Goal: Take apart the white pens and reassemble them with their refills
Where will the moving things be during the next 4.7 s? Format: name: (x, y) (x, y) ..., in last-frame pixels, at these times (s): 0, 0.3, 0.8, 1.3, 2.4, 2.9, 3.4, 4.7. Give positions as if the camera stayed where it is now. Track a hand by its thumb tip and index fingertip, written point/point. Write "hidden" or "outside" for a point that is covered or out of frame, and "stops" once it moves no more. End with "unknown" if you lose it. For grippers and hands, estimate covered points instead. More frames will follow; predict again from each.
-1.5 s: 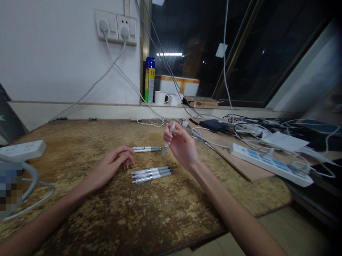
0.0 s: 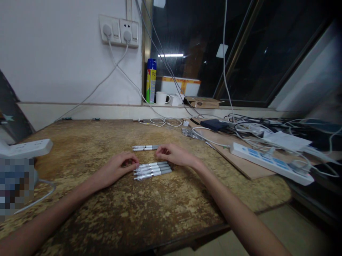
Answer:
left hand: (141, 164)/(139, 167) (139, 158)/(138, 163) (143, 154)/(142, 147) (143, 148)/(145, 149) (143, 150)/(145, 150) (141, 150)/(144, 151) (142, 149)/(143, 153) (140, 150)/(139, 154)
right hand: (157, 156)/(157, 158) (161, 150)/(159, 149) (156, 149)/(155, 149) (155, 147)/(154, 148) (152, 148)/(153, 152) (153, 150)/(154, 155) (152, 150)/(154, 155) (151, 150)/(151, 147)

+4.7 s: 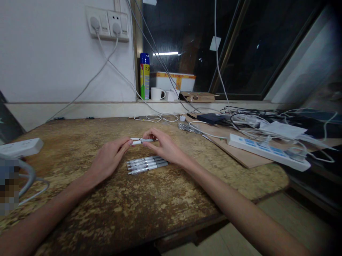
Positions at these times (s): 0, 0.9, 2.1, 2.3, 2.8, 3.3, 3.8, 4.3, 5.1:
white pen barrel: (136, 143) (136, 143) (135, 143) (136, 145) (131, 141) (125, 141) (125, 141) (118, 141) (121, 143)
grey pen grip section: (148, 141) (149, 141) (149, 139) (150, 142) (151, 134) (161, 130) (158, 135) hidden hidden
thin black pen refill: hidden hidden hidden hidden (141, 138) (140, 136) (141, 136) (146, 129) (142, 128)
left hand: (132, 144)/(132, 149) (132, 144)/(128, 153) (132, 142)/(126, 155) (133, 144)/(127, 156) (131, 142)/(129, 151) (130, 141)/(132, 140) (130, 141)/(132, 141) (123, 141)/(125, 141) (126, 143)/(128, 143)
right hand: (144, 143)/(144, 141) (143, 146)/(143, 141) (141, 144)/(141, 140) (142, 141)/(141, 143) (144, 139)/(144, 133) (153, 129)/(152, 129) (150, 130)/(149, 138) (157, 125)/(157, 133) (155, 128)/(152, 128)

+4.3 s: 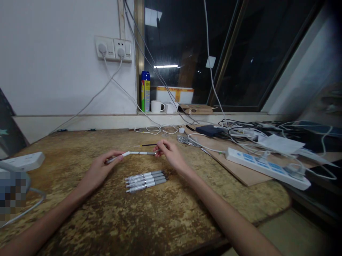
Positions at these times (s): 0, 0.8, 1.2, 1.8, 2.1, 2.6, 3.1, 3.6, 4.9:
white pen barrel: (120, 157) (122, 159) (122, 158) (121, 154) (123, 154) (124, 154) (124, 152) (125, 154) (128, 157)
grey pen grip section: hidden hidden hidden hidden (163, 149) (164, 150) (163, 152) (159, 154) (157, 155)
thin black pen refill: (146, 145) (143, 144) (143, 144) (145, 143) (149, 143) (149, 142) (148, 145) (145, 150) (143, 155)
right hand: (158, 142)/(157, 149) (156, 145)/(153, 145) (156, 146)/(153, 144) (158, 142)/(154, 148) (163, 139)/(159, 149) (163, 138)/(160, 151) (162, 138)/(159, 152) (156, 143)/(154, 156) (148, 153)/(148, 161)

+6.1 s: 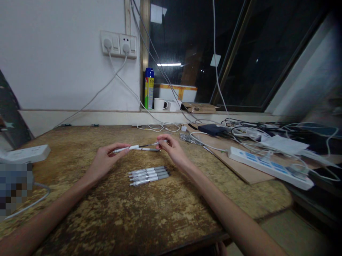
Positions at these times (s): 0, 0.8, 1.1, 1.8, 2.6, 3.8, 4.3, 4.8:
white pen barrel: (129, 149) (133, 151) (134, 151) (137, 154) (137, 154) (136, 154) (135, 151) (132, 150)
grey pen grip section: (160, 142) (152, 148) (153, 147) (151, 153) (149, 152) (149, 153) (152, 150) (146, 159)
left hand: (131, 150)/(131, 148) (134, 153)/(135, 150) (135, 153)/(136, 151) (136, 157)/(138, 154) (136, 155)/(137, 153) (135, 155)/(138, 153) (136, 154)/(137, 152) (130, 147)/(134, 148)
right hand: (159, 141)/(159, 139) (148, 150)/(147, 148) (147, 151)/(147, 148) (149, 148)/(145, 149) (150, 147)/(145, 151) (148, 150)/(145, 152) (148, 150)/(150, 159) (146, 153)/(144, 162)

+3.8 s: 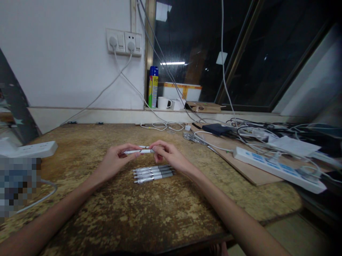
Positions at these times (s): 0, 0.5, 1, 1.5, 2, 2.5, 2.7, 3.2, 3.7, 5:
white pen barrel: (141, 151) (140, 149) (137, 148) (133, 153) (167, 137) (170, 136) (170, 137) (172, 136) (169, 135) (149, 165)
grey pen grip section: (154, 151) (157, 148) (150, 157) (131, 169) (160, 149) (162, 147) (162, 147) (164, 146) (164, 147) (161, 162)
left hand: (140, 153)/(142, 150) (141, 152)/(142, 150) (135, 144)/(139, 145) (139, 145)/(142, 150) (129, 142)/(134, 146) (133, 147)/(137, 152) (133, 147)/(137, 152) (134, 148)/(138, 153) (136, 147)/(139, 152) (142, 165)/(142, 166)
right hand: (153, 148)/(149, 150) (153, 148)/(155, 156) (150, 150)/(149, 160) (132, 136)/(134, 146) (175, 120)/(173, 130) (179, 120)/(175, 126) (179, 120)/(176, 126) (180, 119)/(175, 125) (172, 123)/(171, 126) (158, 164)/(159, 165)

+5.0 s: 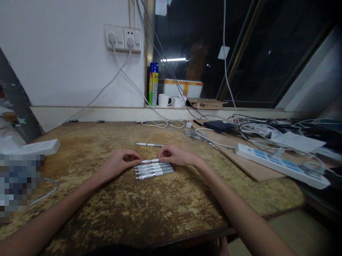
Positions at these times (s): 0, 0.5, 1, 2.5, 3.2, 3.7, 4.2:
white pen with grey grip: (150, 144) (150, 144) (150, 142) (144, 152) stops
left hand: (143, 161)/(143, 162) (141, 154)/(141, 162) (137, 152)/(139, 147) (138, 151)/(137, 160) stops
right hand: (159, 160)/(160, 162) (163, 147)/(162, 145) (161, 143)/(161, 144) (150, 151)/(151, 156) (151, 150)/(150, 154) (150, 157)/(149, 151) (150, 154)/(150, 149)

